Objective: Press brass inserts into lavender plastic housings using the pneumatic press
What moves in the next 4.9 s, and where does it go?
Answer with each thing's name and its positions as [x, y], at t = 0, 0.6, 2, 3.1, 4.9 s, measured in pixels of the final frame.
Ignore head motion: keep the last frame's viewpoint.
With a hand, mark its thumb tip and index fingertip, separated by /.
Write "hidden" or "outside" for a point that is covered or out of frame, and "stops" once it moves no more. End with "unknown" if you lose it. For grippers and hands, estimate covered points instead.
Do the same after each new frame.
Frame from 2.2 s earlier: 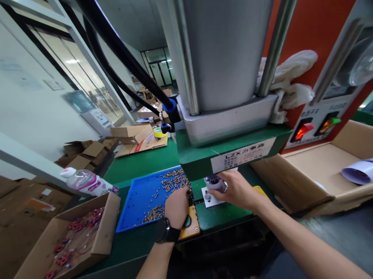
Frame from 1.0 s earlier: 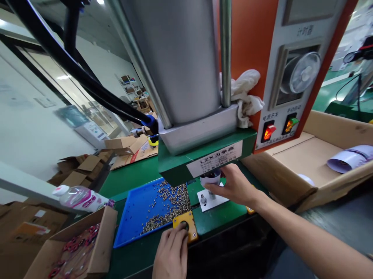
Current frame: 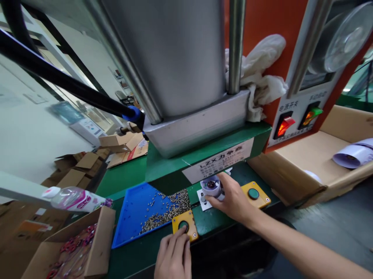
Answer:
lavender plastic housing: [351, 157] [351, 157] [351, 157] [351, 157] [345, 150]
left hand: [187, 243]/[189, 237] [188, 242]/[190, 235] [204, 181]/[208, 182] [184, 200]/[185, 198] [184, 192]/[189, 192]
right hand: [207, 194]/[208, 173] [258, 201]/[252, 192] [210, 195]/[211, 166] [257, 203]/[251, 199] [320, 158]/[308, 160]

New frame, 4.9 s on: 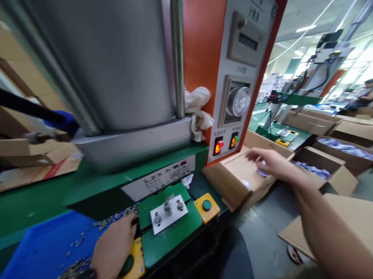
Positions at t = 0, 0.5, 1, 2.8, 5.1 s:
lavender plastic housing: [263, 168] [229, 179] [189, 193] [166, 217] [166, 217]
left hand: [134, 223]/[141, 222] [123, 250]/[132, 250] outside/[133, 273] [118, 273]/[128, 265] [107, 258]/[106, 252]

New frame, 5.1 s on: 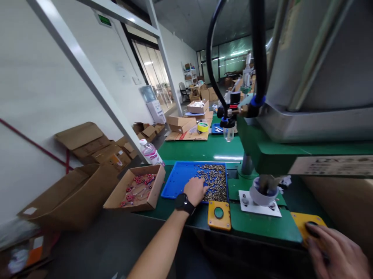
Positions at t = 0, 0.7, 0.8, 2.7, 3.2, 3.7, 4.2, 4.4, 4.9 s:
lavender plastic housing: [263, 192] [263, 192] [264, 184] hidden hidden hidden hidden hidden hidden
lavender plastic housing: hidden hidden hidden hidden outside outside [269, 181] [262, 182] [263, 183]
left hand: [209, 188]/[208, 185] [221, 187]/[223, 189] [221, 187]/[223, 190] [221, 177]/[222, 181] [221, 178]/[223, 182] [223, 182]/[222, 186] [220, 184]/[221, 188] [220, 183]/[221, 188] [223, 216]/[225, 215]

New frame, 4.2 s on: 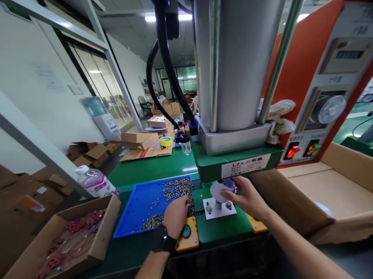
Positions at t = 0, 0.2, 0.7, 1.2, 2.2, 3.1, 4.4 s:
left hand: [186, 204]/[188, 209] [187, 204]/[188, 209] [191, 241]/[194, 240] [192, 224]/[194, 223] [210, 188]/[216, 189] [190, 243]/[192, 221] [189, 208]/[192, 211]
right hand: [221, 190]/[218, 180] [217, 199]/[214, 187] [246, 216]/[242, 201] [242, 203]/[242, 188] [214, 201]/[218, 177] [261, 223]/[254, 213] [253, 198]/[252, 188]

